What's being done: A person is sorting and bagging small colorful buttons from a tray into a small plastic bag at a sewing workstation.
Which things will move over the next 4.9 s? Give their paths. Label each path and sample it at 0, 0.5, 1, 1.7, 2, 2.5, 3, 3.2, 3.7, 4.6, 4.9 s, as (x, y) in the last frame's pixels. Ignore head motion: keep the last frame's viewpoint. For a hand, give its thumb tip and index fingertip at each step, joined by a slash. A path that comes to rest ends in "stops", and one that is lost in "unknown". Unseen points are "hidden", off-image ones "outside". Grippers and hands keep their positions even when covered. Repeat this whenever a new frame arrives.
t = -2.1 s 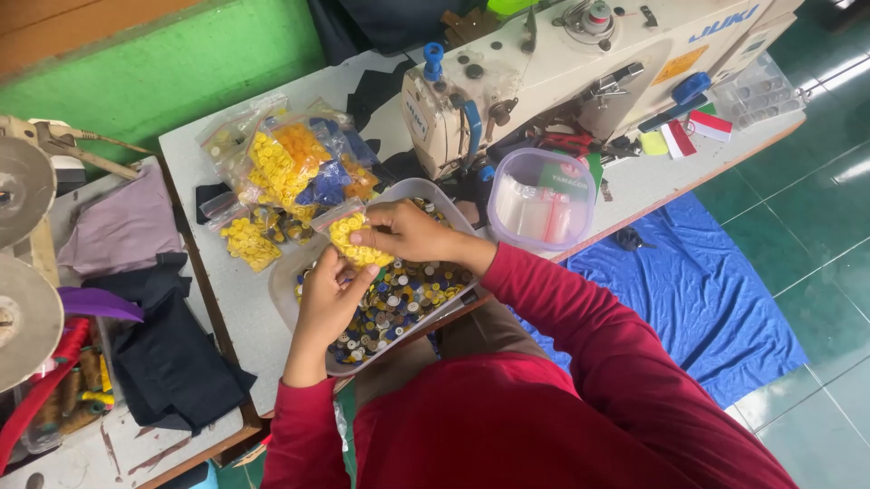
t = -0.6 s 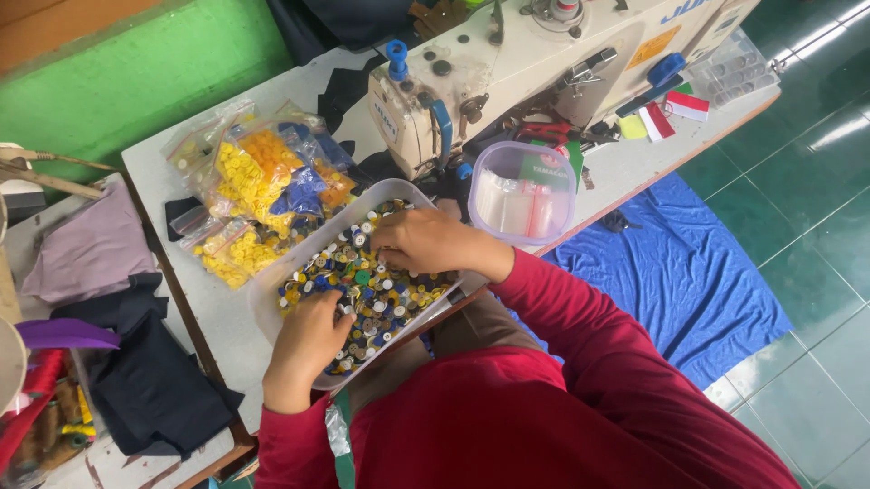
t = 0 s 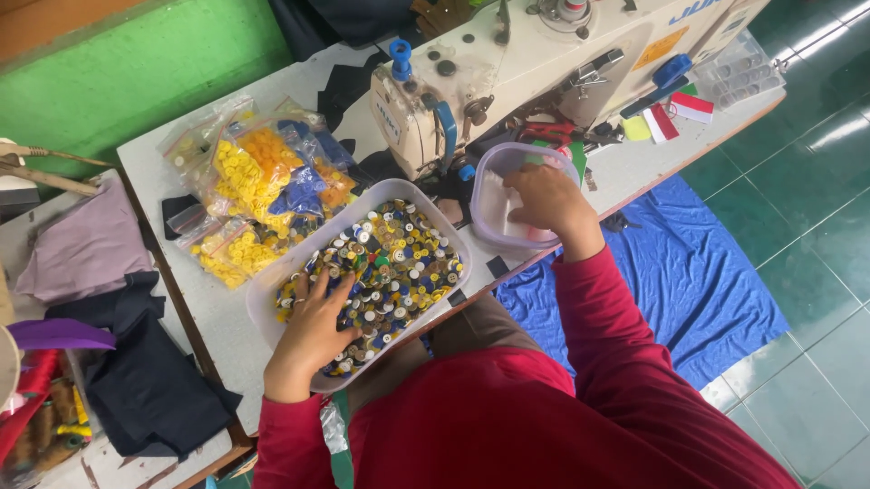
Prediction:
small clear zip bag: (523, 211) (533, 194) (451, 216) (321, 250) (321, 247) (303, 250) (294, 246) (294, 248) (307, 251) stops
left hand: (360, 330)/(352, 276) (331, 279)/(336, 258) (377, 285)/(357, 249) (313, 241)/(308, 238) (290, 245)/(298, 240) (300, 241)/(288, 247) (306, 242)/(287, 260) (315, 244)/(296, 267) (322, 246)/(312, 266) (296, 246)/(277, 246) (296, 245)/(271, 252)
right hand: (514, 215)/(507, 191) (518, 181)/(517, 178) (349, 264)/(341, 262) (318, 235)/(314, 228) (316, 218)/(309, 214) (307, 235)/(292, 217) (305, 236)/(299, 233) (306, 226)/(300, 217) (318, 242)/(290, 222) (312, 229)/(296, 211) (307, 235)/(299, 233)

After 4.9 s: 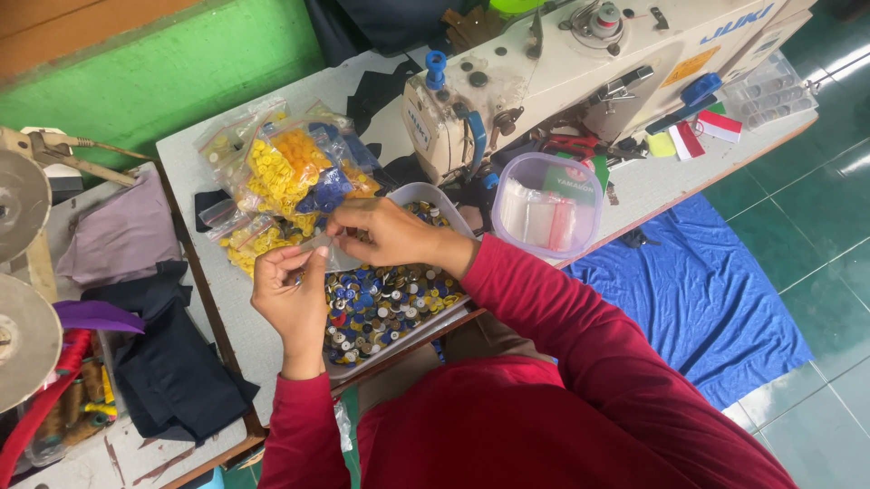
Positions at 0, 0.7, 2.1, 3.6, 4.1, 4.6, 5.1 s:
small clear zip bag: (334, 251) (333, 256) (282, 258) (290, 259) (294, 260) (293, 257) (304, 259)
left hand: (322, 248)/(299, 253) (353, 257)/(320, 224) (293, 249)/(274, 233) (312, 247)/(276, 231) (318, 247)/(282, 232) (313, 248)/(281, 234) (330, 254)/(292, 234)
right hand: (334, 239)/(327, 237) (342, 242)/(321, 243) (348, 283)/(346, 280) (350, 275)/(345, 270) (345, 268)/(354, 268) (340, 268)/(339, 263) (326, 239)/(320, 233)

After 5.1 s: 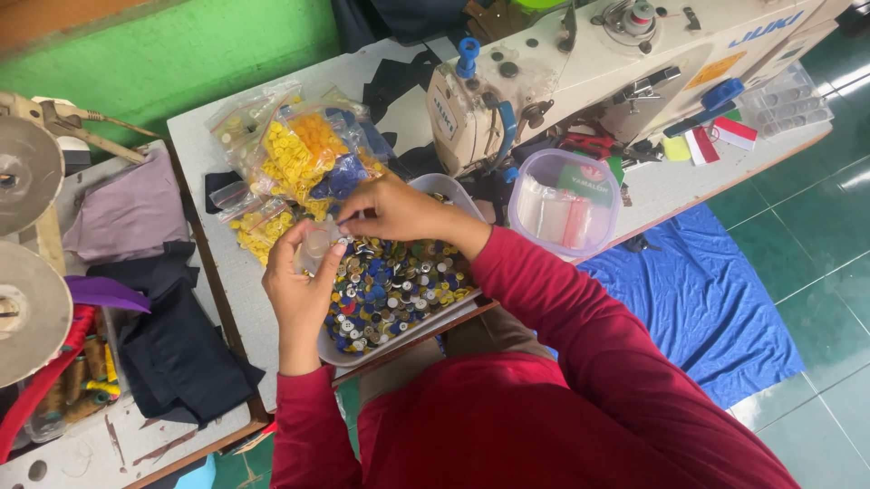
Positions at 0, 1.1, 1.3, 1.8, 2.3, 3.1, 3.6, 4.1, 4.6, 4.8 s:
small clear zip bag: (317, 247) (299, 246) (300, 246) (310, 247) (313, 249) (327, 255) (325, 247) stops
small blue button: hidden hidden hidden hidden (358, 251) (329, 243) hidden hidden hidden hidden
left hand: (343, 243)/(305, 222) (319, 240)/(285, 221) (321, 240)/(287, 222) (334, 240)/(299, 220) (336, 239)/(300, 218) (361, 251)/(325, 228) (349, 246)/(311, 224) (341, 244)/(307, 226) stops
right hand: (340, 228)/(334, 222) (352, 246)/(346, 254) (357, 246)/(354, 252) (359, 246)/(359, 253) (356, 253)/(353, 251) (333, 242)/(322, 238) (343, 225)/(331, 224) (392, 249)/(388, 248) (390, 266)/(387, 266) (392, 274)/(386, 271)

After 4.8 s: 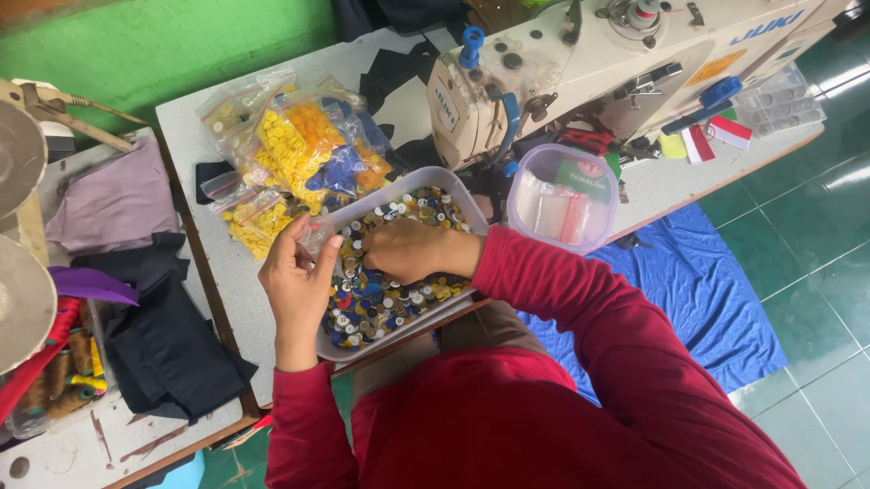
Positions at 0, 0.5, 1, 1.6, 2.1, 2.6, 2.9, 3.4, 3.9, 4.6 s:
small blue button: hidden (367, 245) (368, 245) (337, 239) hidden hidden hidden hidden hidden hidden
left hand: (337, 238)/(305, 218) (339, 237)/(308, 218) (341, 237)/(309, 218) (365, 247)/(331, 221) (342, 242)/(315, 213) (326, 234)/(282, 209) (331, 234)/(293, 212) (337, 237)/(297, 213) (343, 240)/(307, 215) (352, 243)/(327, 216)
right hand: (388, 269)/(382, 266) (363, 243)/(359, 248) (363, 245)/(361, 244) (337, 236)/(329, 234) (334, 248)/(345, 253) (347, 237)/(344, 239) (374, 271)/(376, 270) (382, 266)/(380, 265) (384, 244)/(386, 245) (337, 249)/(333, 253)

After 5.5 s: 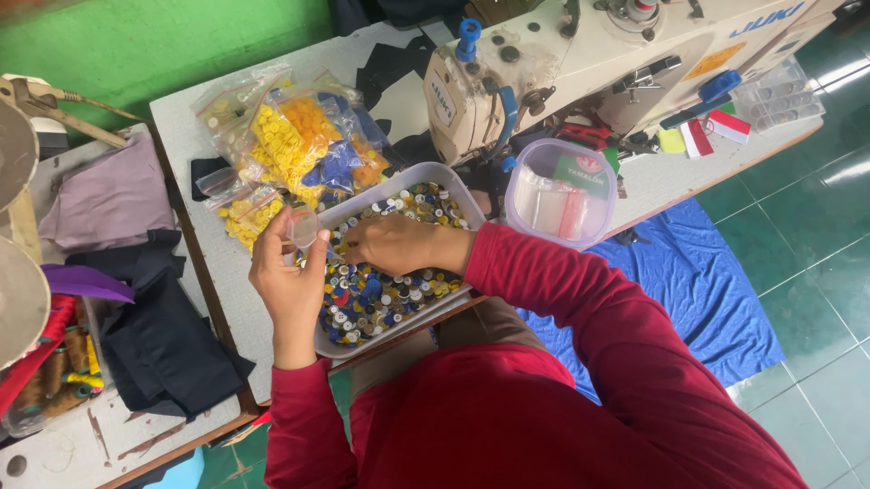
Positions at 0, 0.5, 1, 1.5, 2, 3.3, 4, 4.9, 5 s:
small clear zip bag: (303, 234) (304, 234) (325, 240) (307, 236) (290, 241) (281, 246) (319, 241) (285, 243) (286, 243)
left hand: (323, 234)/(286, 212) (327, 233)/(290, 211) (345, 238)/(314, 214) (327, 237)/(295, 212) (304, 235)/(270, 218) (294, 236)/(264, 222) (342, 241)/(309, 218) (301, 238)/(261, 221) (302, 238)/(262, 222)
right hand: (369, 256)/(362, 259) (372, 259)/(366, 261) (327, 226)/(315, 215) (358, 260)/(347, 269) (358, 264)/(358, 262) (329, 260)/(331, 264) (317, 225)/(313, 214) (332, 253)/(331, 250) (332, 252)/(334, 249)

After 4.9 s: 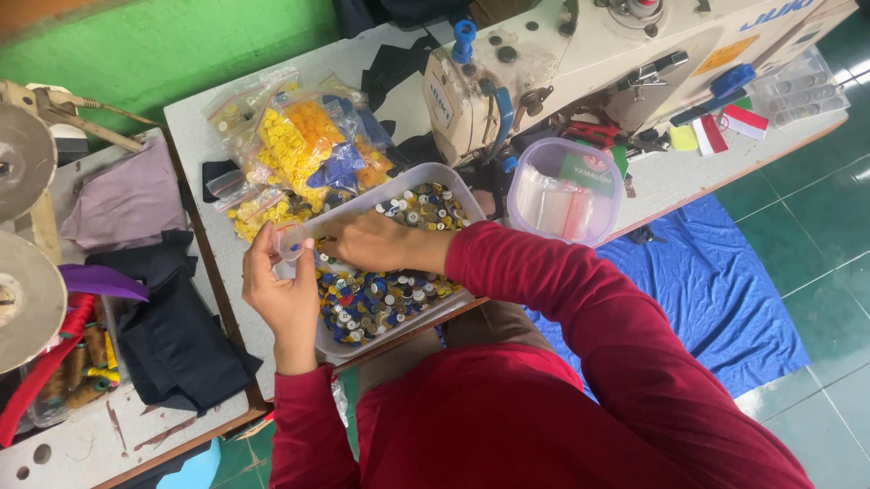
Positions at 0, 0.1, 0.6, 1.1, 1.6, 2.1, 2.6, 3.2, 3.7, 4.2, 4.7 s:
small clear zip bag: (291, 244) (293, 245) (293, 243) (311, 243) (323, 249) (320, 247) (304, 240) (292, 243) stops
left hand: (307, 239)/(268, 223) (308, 239)/(269, 223) (309, 237)/(271, 223) (331, 242)/(294, 222) (342, 246)/(310, 220) (337, 247)/(307, 217) (321, 240)/(294, 223) (304, 239)/(279, 229) (304, 238)/(278, 228) (299, 239)/(276, 230) (306, 239)/(273, 223)
right hand: (340, 254)/(338, 251) (339, 252)/(341, 250) (369, 259)/(368, 265) (369, 258)/(370, 258) (313, 249)/(315, 247) (315, 254)/(311, 252) (376, 254)/(375, 256) (373, 245)/(370, 242) (367, 252)/(366, 251) (342, 271)/(328, 278) (352, 260)/(351, 255)

